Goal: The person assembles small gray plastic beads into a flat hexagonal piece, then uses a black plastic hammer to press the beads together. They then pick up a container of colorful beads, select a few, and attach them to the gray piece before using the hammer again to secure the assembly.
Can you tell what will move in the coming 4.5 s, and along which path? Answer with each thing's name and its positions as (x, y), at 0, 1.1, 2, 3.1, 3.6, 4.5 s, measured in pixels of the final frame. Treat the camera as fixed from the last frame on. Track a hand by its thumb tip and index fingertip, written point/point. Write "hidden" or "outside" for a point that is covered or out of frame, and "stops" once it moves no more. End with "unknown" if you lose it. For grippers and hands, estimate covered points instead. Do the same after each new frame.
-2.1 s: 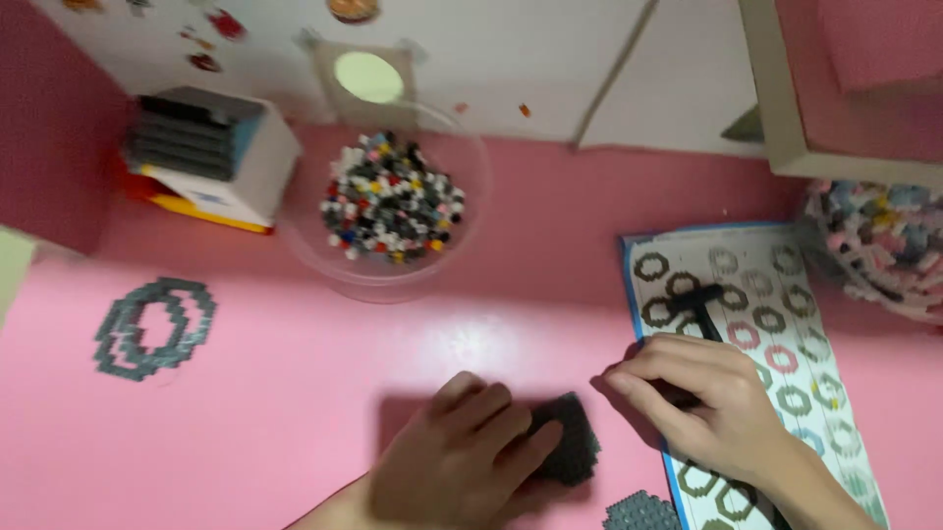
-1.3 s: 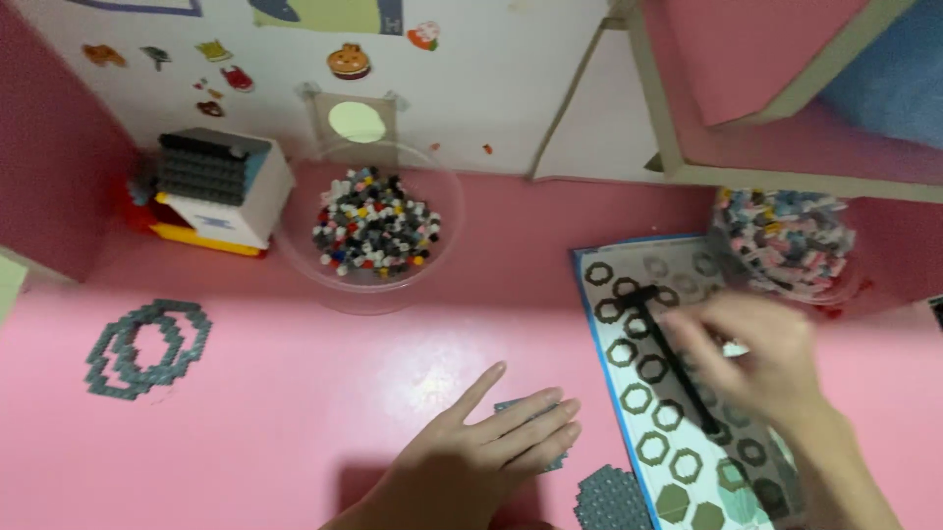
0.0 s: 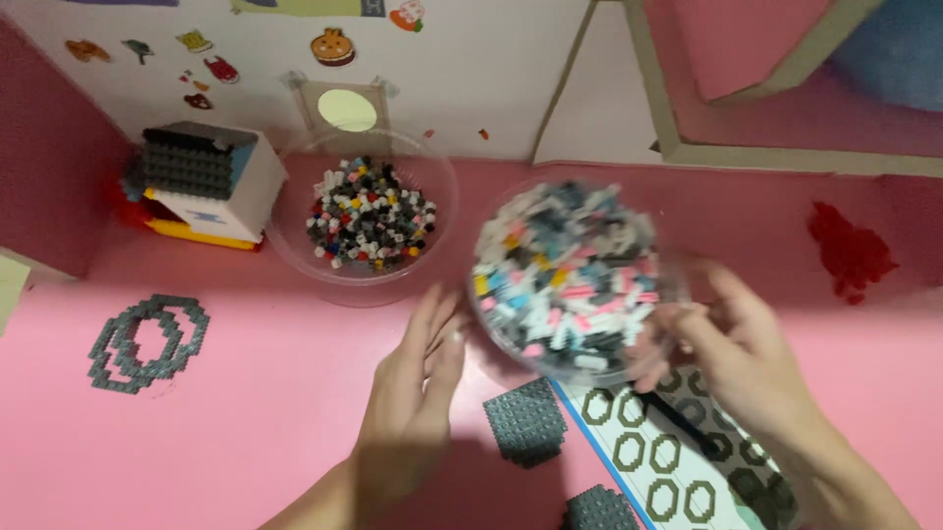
clear tub of pastel bricks: (572, 280) (517, 279) stops
left hand: (459, 344)/(448, 282) (457, 326)/(458, 281) (457, 324)/(460, 276) (453, 324)/(460, 280) stops
right hand: (669, 315)/(663, 276) (575, 354)/(583, 336) (577, 350)/(582, 351) (550, 371)/(539, 346) (572, 342)/(563, 333) (555, 371)/(562, 339)

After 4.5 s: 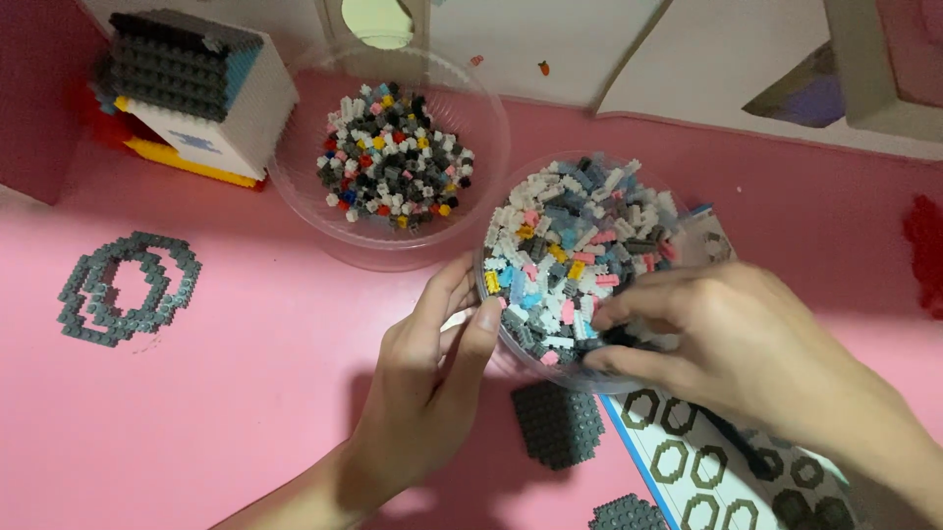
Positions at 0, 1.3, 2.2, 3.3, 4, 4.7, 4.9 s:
clear tub of pastel bricks: (584, 269) (591, 246) (860, 225) stops
instruction sheet with blue border: (707, 400) (707, 400) (707, 400) (713, 385) (693, 362) stops
small gray brick strip: hidden hidden hidden hidden (495, 280) (509, 277) (510, 300)
left hand: (488, 308)/(498, 250) (491, 308)/(487, 250) (593, 453)/(587, 352) outside/(615, 474) (506, 334)/(469, 354) (515, 320)/(516, 281) (522, 325)/(514, 307)
right hand: (596, 365)/(605, 328) (703, 284)/(735, 321) (803, 351)/(862, 400) (629, 279)/(664, 316) (448, 155)/(488, 171) (557, 221)/(566, 219) (582, 319)/(587, 314)

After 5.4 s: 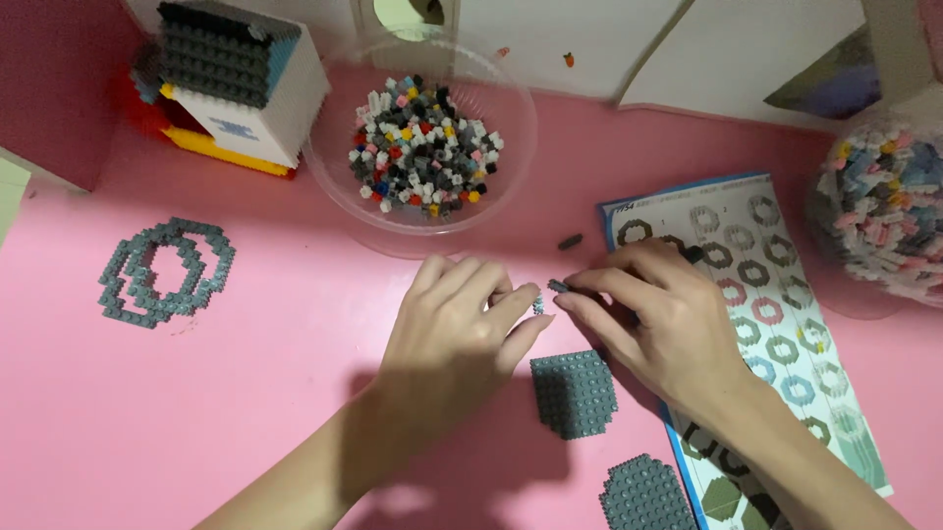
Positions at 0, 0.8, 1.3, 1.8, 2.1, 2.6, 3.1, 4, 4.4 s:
small gray brick strip: (538, 305) (558, 317) (560, 314) (557, 316) (559, 318) (564, 321) (560, 321) (555, 323) (553, 325)
small gray brick strip: (558, 286) (572, 334) (570, 344) (566, 325) (571, 306) (581, 314) (576, 321) stops
left hand: (555, 311)/(532, 297) (544, 320)/(548, 318) (534, 318)/(549, 318) (534, 317)/(545, 320) (532, 319)/(543, 325) (538, 318)/(546, 329) (541, 320)/(551, 324) (554, 335)/(531, 337) (558, 338)/(532, 336)
right hand: (562, 301)/(574, 283) (587, 333)/(580, 311) (586, 342)/(573, 323) (587, 343)/(570, 317) (582, 323)/(573, 292) (592, 320)/(583, 295) (584, 328)/(574, 308) (578, 329)/(568, 310) (573, 336)/(572, 326)

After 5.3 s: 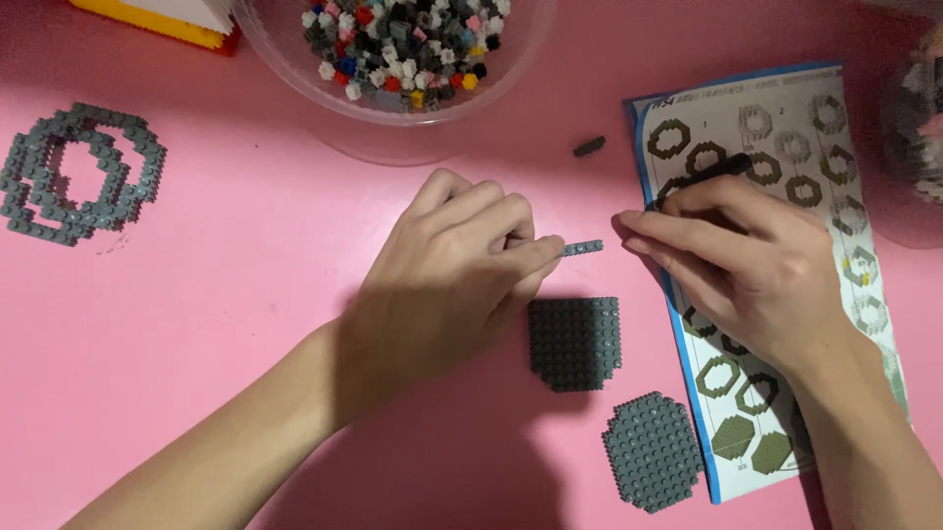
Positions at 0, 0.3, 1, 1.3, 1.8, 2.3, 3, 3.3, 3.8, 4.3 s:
small gray brick strip: (569, 249) (568, 248) (570, 250) (570, 249) (571, 249) (570, 249) (567, 250) (568, 250) (569, 251) (574, 286)
small gray brick strip: (589, 246) (590, 245) (590, 247) (592, 248) (594, 246) (591, 247) (589, 247) (586, 248) (590, 249) (601, 289)
tiny gray single-stud brick: hidden hidden (611, 248) (614, 248) (616, 247) (611, 247) (609, 247) (604, 247) (606, 247) (618, 290)
left hand: (549, 244)/(530, 266) (569, 254)/(534, 263) (530, 234)/(552, 250) (537, 232)/(553, 251) (550, 239)/(547, 253) (556, 245)/(549, 251) (555, 241)/(539, 258) (556, 245)/(544, 252) (540, 235)/(555, 250) (558, 275)/(542, 304)
right hand: (634, 242)/(625, 213) (634, 240)/(631, 220) (620, 254)/(613, 246) (619, 267)/(611, 227) (621, 252)/(616, 236) (619, 250)/(612, 232) (614, 249)/(611, 231) (611, 250)/(608, 231) (601, 264)/(601, 232) (638, 278)/(603, 270)

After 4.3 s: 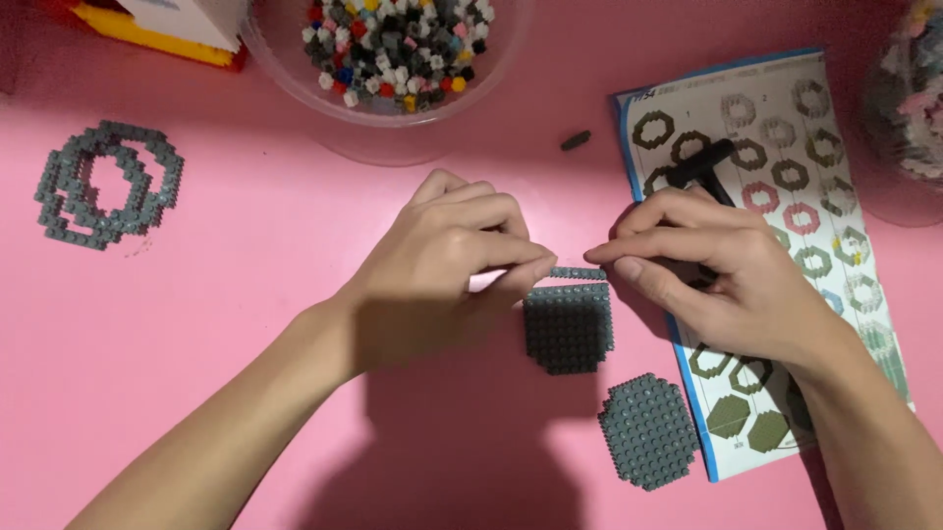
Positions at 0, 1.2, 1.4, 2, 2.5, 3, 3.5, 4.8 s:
gray brick plate with one straight edge: (567, 327) (572, 335) (577, 337) (601, 261) (568, 277) (559, 279) (548, 285) (550, 292)
left hand: (542, 261)/(530, 289) (546, 226)/(527, 248) (545, 220)/(541, 238) (593, 284)/(604, 243) (567, 277)/(571, 250) (570, 272)/(569, 248) (572, 279)/(567, 262) (574, 288)/(575, 268)
right hand: (621, 263)/(589, 257) (573, 387)/(567, 285) (573, 391)/(569, 288) (585, 307)/(635, 206) (619, 263)/(619, 244) (615, 283)/(606, 242) (606, 283)/(595, 266) (604, 289)/(598, 274)

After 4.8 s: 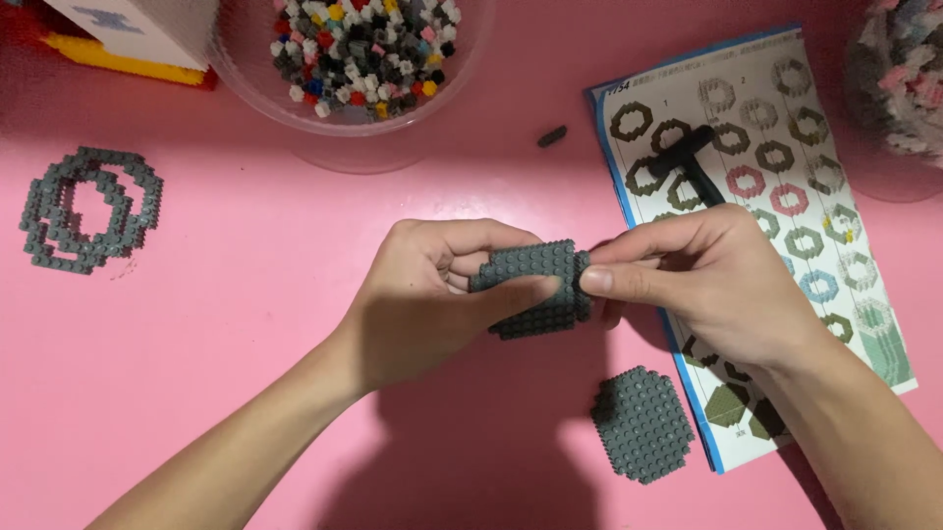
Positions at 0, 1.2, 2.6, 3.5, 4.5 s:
gray brick plate with one straight edge: (532, 289) (528, 291) (527, 277) (518, 270) (529, 251)
left hand: (550, 285)/(555, 264) (546, 288)/(553, 279) (548, 268)/(552, 264) (538, 266)/(524, 273) (559, 302)/(532, 202)
right hand: (588, 283)/(581, 268) (577, 284)/(576, 273) (572, 274)/(563, 273) (563, 264)/(582, 274) (615, 233)/(630, 236)

